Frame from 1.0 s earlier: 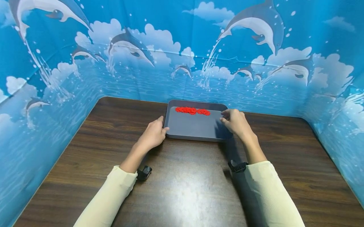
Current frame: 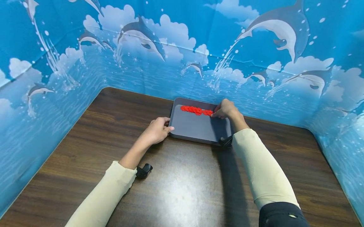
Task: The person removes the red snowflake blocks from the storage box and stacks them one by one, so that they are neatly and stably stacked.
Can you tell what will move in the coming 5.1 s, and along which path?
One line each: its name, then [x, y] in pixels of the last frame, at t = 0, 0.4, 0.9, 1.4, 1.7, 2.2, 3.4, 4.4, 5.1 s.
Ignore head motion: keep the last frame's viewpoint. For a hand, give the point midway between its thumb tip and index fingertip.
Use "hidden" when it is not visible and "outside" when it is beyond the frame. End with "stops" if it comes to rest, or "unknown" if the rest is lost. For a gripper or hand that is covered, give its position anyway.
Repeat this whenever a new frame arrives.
red snowflake block: [210, 113] [211, 114] [212, 115] [219, 114] [227, 115] [240, 121] [246, 132] stops
right hand: [210, 115] [208, 116] [209, 114] [216, 113] [224, 114] [238, 120] [245, 128] [217, 113] [203, 115]

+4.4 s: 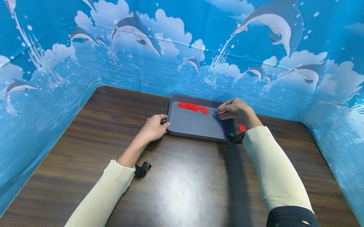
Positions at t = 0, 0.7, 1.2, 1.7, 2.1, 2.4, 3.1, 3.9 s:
red snowflake block: [205, 112] [203, 110] [203, 110] [206, 109] [215, 108] [223, 107] [245, 123] [243, 126]
right hand: [214, 109] [200, 111] [201, 109] [204, 108] [213, 106] [222, 106] [243, 120] [241, 124]

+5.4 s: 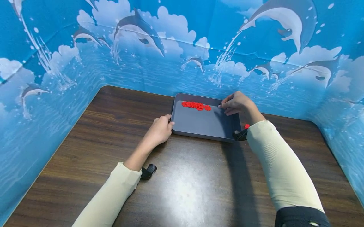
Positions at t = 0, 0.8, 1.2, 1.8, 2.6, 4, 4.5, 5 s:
red snowflake block: [208, 108] [206, 110] [209, 112] [212, 113] [238, 112] [249, 127] stops
right hand: [216, 105] [203, 111] [205, 113] [209, 112] [236, 111] [249, 125] [250, 124] [235, 110]

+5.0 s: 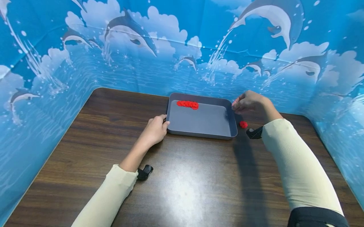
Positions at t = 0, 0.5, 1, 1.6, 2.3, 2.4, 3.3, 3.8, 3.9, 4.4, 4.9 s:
red snowflake block: [196, 105] [196, 105] [196, 105] [193, 107] [194, 108] [196, 107] [214, 107] [229, 108] [232, 108] [243, 119] [244, 122]
right hand: [229, 108] [208, 104] [195, 106] [191, 109] [193, 108] [194, 107] [212, 105] [227, 107] [230, 108] [241, 117] [243, 120]

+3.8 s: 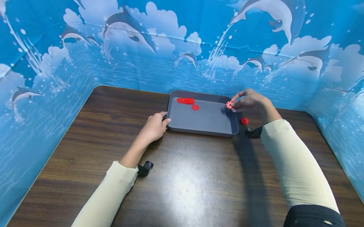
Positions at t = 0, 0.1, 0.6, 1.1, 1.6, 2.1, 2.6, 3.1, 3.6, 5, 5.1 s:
red snowflake block: [230, 105] [233, 105] [244, 116] [244, 119] stops
right hand: [228, 104] [230, 105] [242, 113] [244, 117] [244, 118] [238, 110] [217, 104] [198, 108] [191, 108] [193, 107] [194, 107]

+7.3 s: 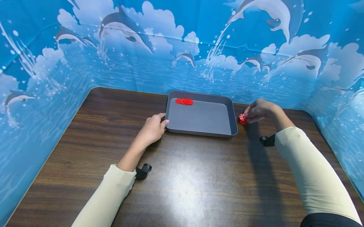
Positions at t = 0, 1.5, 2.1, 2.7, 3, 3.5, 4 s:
right hand: [242, 115] [238, 110] [211, 103] [190, 102] [187, 103] [187, 104] [189, 109]

